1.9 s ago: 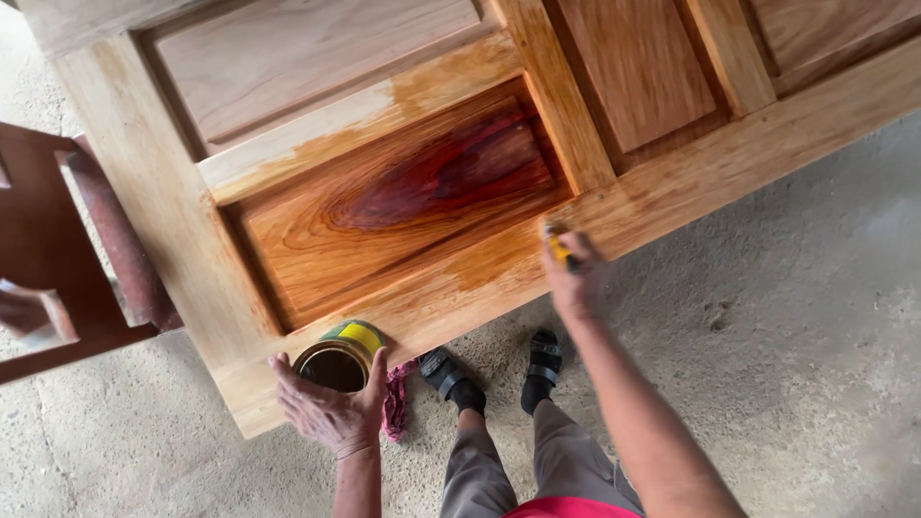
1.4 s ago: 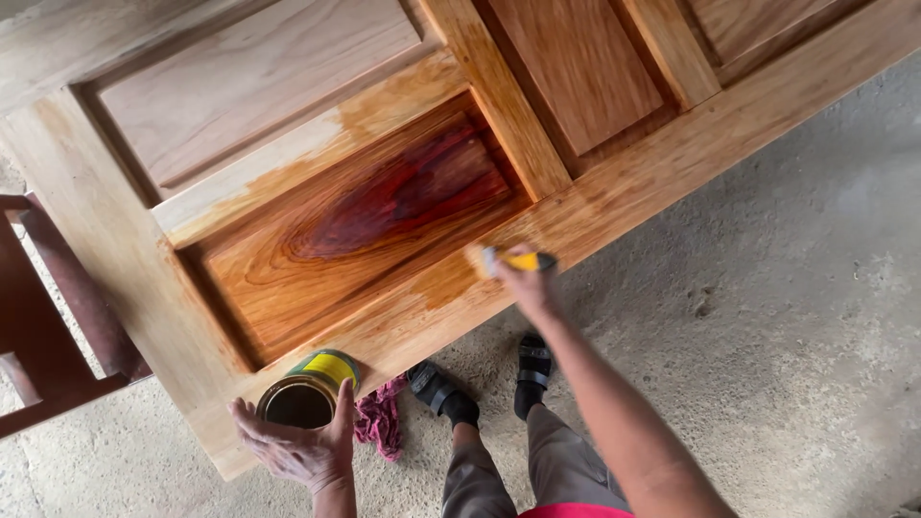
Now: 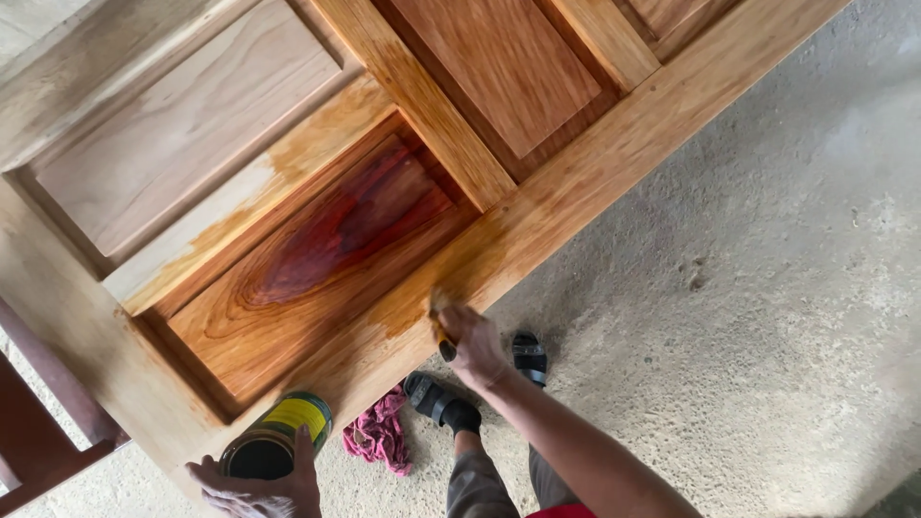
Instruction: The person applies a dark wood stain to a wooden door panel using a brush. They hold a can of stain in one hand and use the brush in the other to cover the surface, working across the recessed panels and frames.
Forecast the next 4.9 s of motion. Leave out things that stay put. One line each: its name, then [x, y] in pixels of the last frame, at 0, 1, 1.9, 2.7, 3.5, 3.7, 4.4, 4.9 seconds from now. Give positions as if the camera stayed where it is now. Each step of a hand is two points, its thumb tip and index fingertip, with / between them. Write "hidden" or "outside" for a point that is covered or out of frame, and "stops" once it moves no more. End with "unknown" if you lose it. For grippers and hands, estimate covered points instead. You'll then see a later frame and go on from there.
yellow-handled paintbrush: [440, 325] [463, 342] [406, 386] [401, 367] [413, 315] [376, 339] [425, 323] [579, 202]
yellow and green can of wood stain: [276, 442] [270, 443] [264, 447] [255, 451] [257, 449] [261, 447] [270, 447] [283, 447]
right hand: [437, 314]/[438, 314] [446, 344]/[454, 339] [393, 383]/[402, 383] [387, 372]/[395, 369] [392, 311]/[405, 317] [366, 333]/[378, 333] [416, 311]/[423, 304] [566, 197]/[574, 197]

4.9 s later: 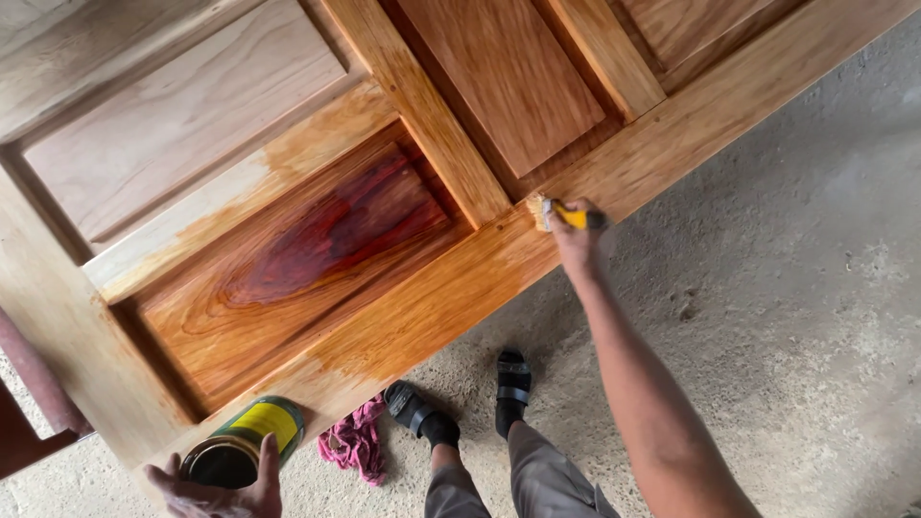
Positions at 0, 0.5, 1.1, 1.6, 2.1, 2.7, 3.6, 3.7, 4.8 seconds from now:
yellow-handled paintbrush: [566, 216] [517, 281] [415, 353] [458, 325] [368, 369] [204, 479] [173, 471] [164, 481] [169, 482]
yellow and green can of wood stain: [243, 449] [240, 447] [236, 436] [222, 443] outside outside outside outside outside
left hand: [270, 442]/[147, 475] [268, 437]/[141, 476] [277, 420]/[146, 457] [273, 445]/[146, 440] outside outside outside outside outside
right hand: [554, 210]/[561, 210] [505, 282]/[510, 283] [409, 345]/[417, 348] [442, 321]/[455, 329] [354, 367]/[366, 369] [188, 488]/[196, 487] [157, 477]/[170, 470] [149, 494]/[163, 486] [155, 495]/[170, 489]

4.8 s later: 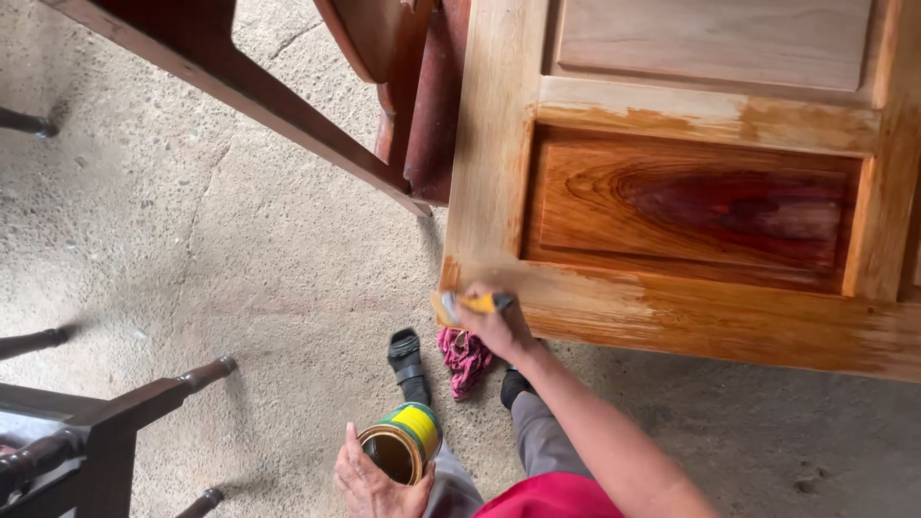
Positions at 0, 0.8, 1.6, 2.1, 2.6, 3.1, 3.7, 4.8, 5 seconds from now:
yellow-handled paintbrush: [471, 305] [501, 304] [519, 366] [607, 357] [530, 348] [706, 381] [640, 364] [561, 378] [559, 375]
yellow and green can of wood stain: [399, 445] [349, 418] [346, 404] [394, 346] [445, 285] [500, 220] [505, 214] [498, 217] [493, 218]
left hand: [428, 464]/[344, 429] [371, 452]/[307, 383] [364, 437]/[311, 359] unknown
right hand: [456, 306]/[465, 310] [487, 293]/[490, 300] [504, 352]/[511, 362] [595, 350]/[597, 354] [543, 349]/[555, 335] [694, 369]/[690, 372] [637, 355]/[636, 356] [566, 359]/[573, 367] [551, 359]/[560, 365]

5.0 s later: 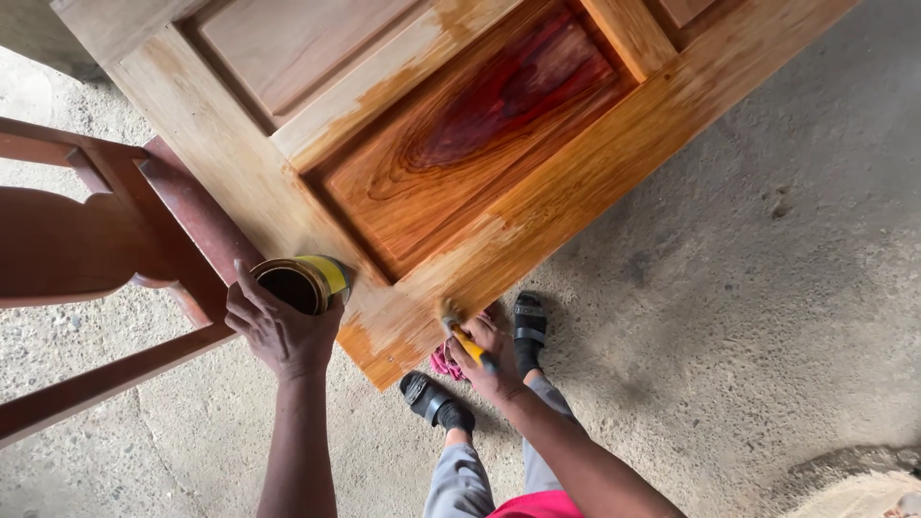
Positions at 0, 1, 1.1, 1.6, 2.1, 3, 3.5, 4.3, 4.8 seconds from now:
yellow-handled paintbrush: [466, 340] [423, 374] [410, 378] [449, 331] [400, 374] [420, 385] [529, 294] [533, 204] [483, 239]
right hand: [450, 335]/[460, 332] [410, 371]/[416, 360] [401, 375]/[405, 364] [428, 337]/[437, 336] [390, 367]/[390, 360] [409, 378]/[419, 375] [511, 294]/[522, 296] [518, 204]/[523, 207] [469, 244]/[476, 247]

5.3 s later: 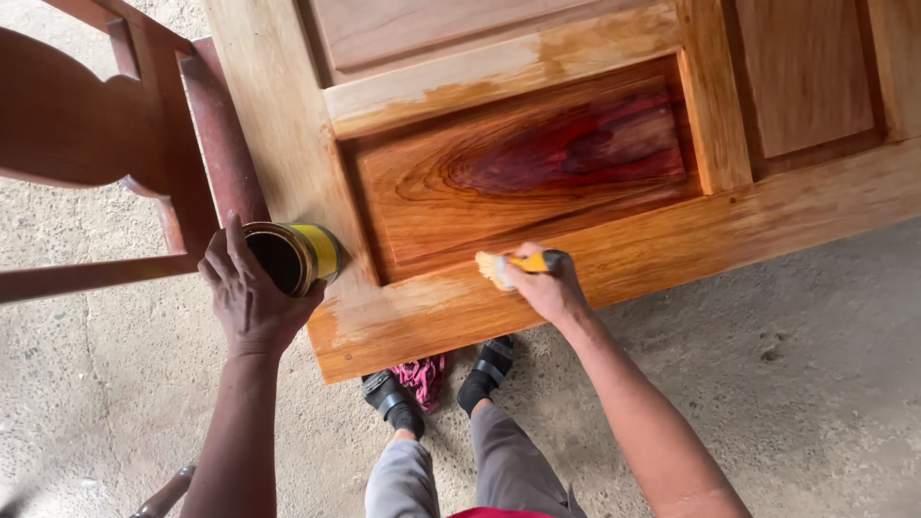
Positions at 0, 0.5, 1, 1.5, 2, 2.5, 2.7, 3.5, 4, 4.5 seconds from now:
yellow-handled paintbrush: [518, 265] [511, 303] [544, 311] [409, 386] [330, 341] [323, 353] [325, 399] [412, 344] [313, 265] [322, 319]
yellow and green can of wood stain: [288, 258] [283, 256] [291, 279] [323, 350] [321, 348] [317, 335] [317, 344] [300, 365] [241, 446] [268, 474]
left hand: [317, 283]/[228, 216] [317, 282]/[222, 213] [330, 305]/[232, 235] [376, 374]/[283, 314] [358, 361]/[282, 320] [362, 356]/[275, 314] [360, 363]/[265, 324] [343, 379]/[243, 340] [295, 454]/[178, 451] [316, 464]/[210, 493]
right hand: [511, 259]/[520, 268] [499, 296]/[507, 304] [530, 303]/[540, 313] [380, 374]/[393, 364] [325, 337]/[331, 324] [329, 344]/[338, 347] [323, 382]/[335, 375] [383, 345]/[390, 341] [302, 274]/[304, 264] [316, 328]/[320, 322]

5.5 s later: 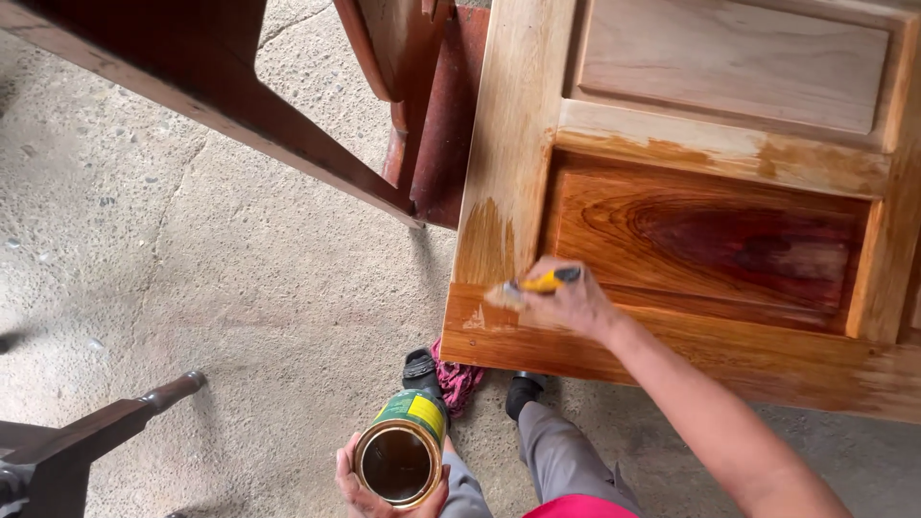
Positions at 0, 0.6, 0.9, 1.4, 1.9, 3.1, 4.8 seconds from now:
yellow-handled paintbrush: [532, 285] [503, 333] [514, 191] [468, 301] [491, 176] [522, 294] [484, 236]
yellow and green can of wood stain: [401, 452] [407, 445] [404, 443] [403, 419] [414, 439] [409, 439] hidden
left hand: [442, 476]/[338, 455] [450, 467]/[346, 447] [448, 455]/[343, 448] [396, 426]/[359, 412] [348, 439]/[372, 420] [342, 440]/[365, 425] unknown
right hand: [520, 300]/[526, 295] [499, 337]/[503, 334] [496, 211]/[506, 210] [464, 303]/[475, 300] [488, 177]/[498, 188] [505, 297]/[523, 298] [484, 224]/[481, 216]

